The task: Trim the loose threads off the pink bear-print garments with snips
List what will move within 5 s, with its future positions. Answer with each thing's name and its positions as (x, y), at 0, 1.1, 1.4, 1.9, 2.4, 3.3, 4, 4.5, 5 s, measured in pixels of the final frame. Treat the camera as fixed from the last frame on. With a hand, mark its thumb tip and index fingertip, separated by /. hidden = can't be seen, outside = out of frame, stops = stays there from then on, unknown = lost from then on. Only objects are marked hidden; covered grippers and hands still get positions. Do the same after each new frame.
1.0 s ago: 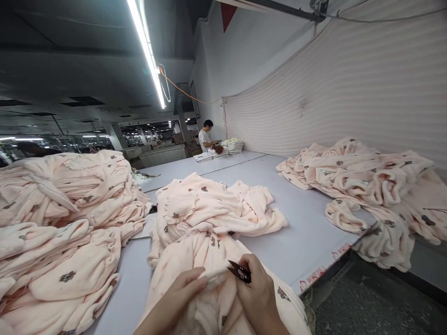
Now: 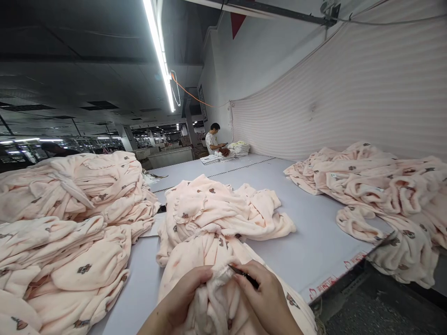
black thread snips: (245, 276) (282, 280) (263, 277) (248, 277) (237, 286) (229, 272) (237, 270) (253, 266) (269, 272)
pink bear-print fleece garment: (217, 284) (223, 292) (206, 290) (203, 281) (205, 277) (202, 276) (204, 280) (208, 281) (209, 279)
left hand: (214, 273)/(224, 278) (238, 268)/(240, 273) (177, 254)/(185, 251) (220, 267)/(225, 272) (217, 264)/(219, 251) (217, 265)/(216, 269) (217, 264)/(218, 270) (201, 240)/(208, 241) (204, 236)/(208, 238)
right hand: (237, 278)/(231, 272) (270, 273)/(269, 278) (254, 275)/(253, 268) (240, 273)/(238, 269) (234, 284)/(231, 278) (229, 275)/(224, 264) (233, 270)/(228, 265) (247, 263)/(245, 263) (262, 269)/(261, 272)

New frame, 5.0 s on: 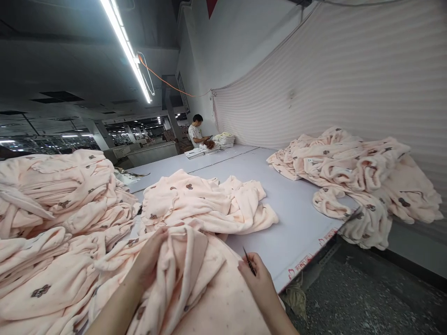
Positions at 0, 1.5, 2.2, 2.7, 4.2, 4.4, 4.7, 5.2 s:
black thread snips: (249, 262) (218, 221) (204, 258) (197, 259) (199, 270) (204, 263) (204, 251) (194, 215)
pink bear-print fleece garment: (185, 281) (163, 273) (164, 273) (163, 273) (167, 281) (168, 281) (162, 285) (165, 276)
left hand: (178, 236)/(183, 237) (175, 260)/(181, 255) (174, 263)/(181, 254) (173, 256)/(182, 259) (174, 265)/(165, 272) (164, 254)/(159, 252) (154, 230)/(157, 225) (160, 257)/(166, 248)
right hand: (242, 260)/(242, 263) (218, 221)/(214, 222) (200, 258)/(198, 253) (193, 262)/(189, 255) (191, 276)/(186, 268) (197, 265)/(195, 265) (193, 257)/(198, 257) (183, 215)/(182, 219)

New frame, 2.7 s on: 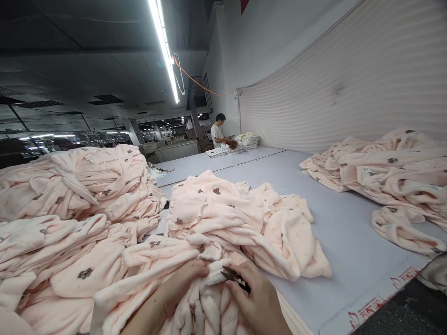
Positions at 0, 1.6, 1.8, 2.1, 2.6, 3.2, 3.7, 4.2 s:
black thread snips: (236, 278) (239, 294) (244, 285) (243, 268) (230, 223) (237, 281) outside outside
pink bear-print fleece garment: (199, 288) (205, 300) (205, 299) (199, 304) (199, 289) (217, 277) (216, 314) outside
left hand: (211, 271)/(219, 275) (213, 283)/(202, 288) (200, 265)/(194, 261) (190, 236)/(193, 230) (193, 265)/(198, 255) (216, 234)/(214, 225) (212, 318)/(214, 294) outside
right hand: (232, 281)/(226, 271) (231, 299)/(224, 287) (236, 286)/(233, 284) (230, 273)/(236, 275) (219, 221)/(217, 225) (236, 305)/(227, 298) outside outside

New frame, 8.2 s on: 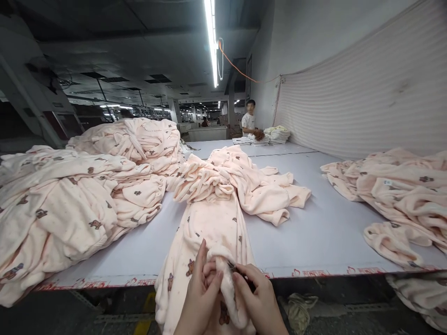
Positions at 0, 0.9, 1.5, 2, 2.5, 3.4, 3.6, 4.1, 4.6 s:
black thread snips: (241, 274) (215, 284) (218, 285) (243, 270) (235, 293) (198, 241) (203, 232) (218, 234) (209, 230)
pink bear-print fleece garment: (208, 237) (186, 240) (187, 236) (194, 233) (199, 240) (196, 219) (190, 215) (196, 212) (196, 211)
left hand: (221, 268)/(203, 243) (192, 279)/(189, 247) (197, 272)/(202, 246) (210, 284)/(214, 268) (195, 301)/(200, 291) (186, 214)/(189, 211) (178, 242)/(179, 243) (194, 242)/(198, 235) (193, 242)/(198, 240)
right hand: (236, 274)/(230, 269) (209, 282)/(206, 274) (212, 284)/(212, 268) (235, 270)/(236, 271) (227, 294)/(227, 294) (190, 244)/(193, 238) (192, 233)/(196, 240) (215, 236)/(213, 233) (207, 232)/(204, 228)

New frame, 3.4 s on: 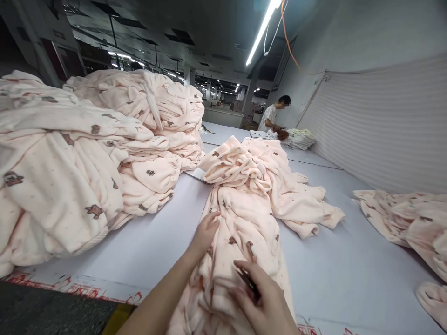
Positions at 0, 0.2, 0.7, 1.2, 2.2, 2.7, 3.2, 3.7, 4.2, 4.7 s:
black thread snips: (249, 282) (258, 271) (280, 279) (268, 271) (264, 268) (280, 268) (274, 263) (270, 291) (276, 293) (290, 316)
pink bear-print fleece garment: (236, 237) (232, 233) (240, 230) (239, 228) (236, 228) (234, 226) (238, 226) (244, 234) (247, 246) (252, 259)
left hand: (217, 222)/(219, 218) (216, 272)/(214, 272) (238, 277)/(246, 269) (236, 276)/(247, 280) (237, 275)/(249, 283) (242, 272)/(245, 271) (251, 265)/(249, 244) (235, 254)/(230, 226) (240, 263)/(237, 236) (241, 268)/(235, 248)
right hand: (238, 285)/(237, 270) (241, 268)/(243, 278) (274, 281)/(268, 272) (266, 274)/(258, 263) (273, 276)/(263, 260) (284, 272)/(272, 262) (271, 260)/(260, 253) (268, 295)/(261, 274) (272, 292)/(262, 279) (278, 310)/(272, 313)

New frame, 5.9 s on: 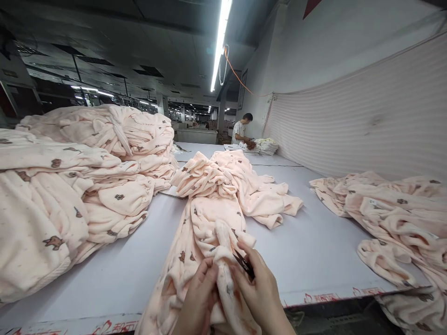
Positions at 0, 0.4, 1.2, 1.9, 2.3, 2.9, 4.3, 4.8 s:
black thread snips: (244, 264) (254, 276) (246, 291) (250, 281) (248, 281) hidden (224, 259) (227, 246)
left hand: (220, 266)/(222, 261) (213, 289)/(223, 281) (221, 258)/(222, 257) (232, 289)/(234, 279) (236, 285)/(235, 280) (221, 248)/(218, 236) (189, 263)/(192, 263) (202, 253)/(208, 253)
right hand: (238, 266)/(236, 250) (253, 282)/(245, 270) (238, 293)/(232, 291) (250, 285)/(240, 279) (248, 284)/(239, 276) unknown

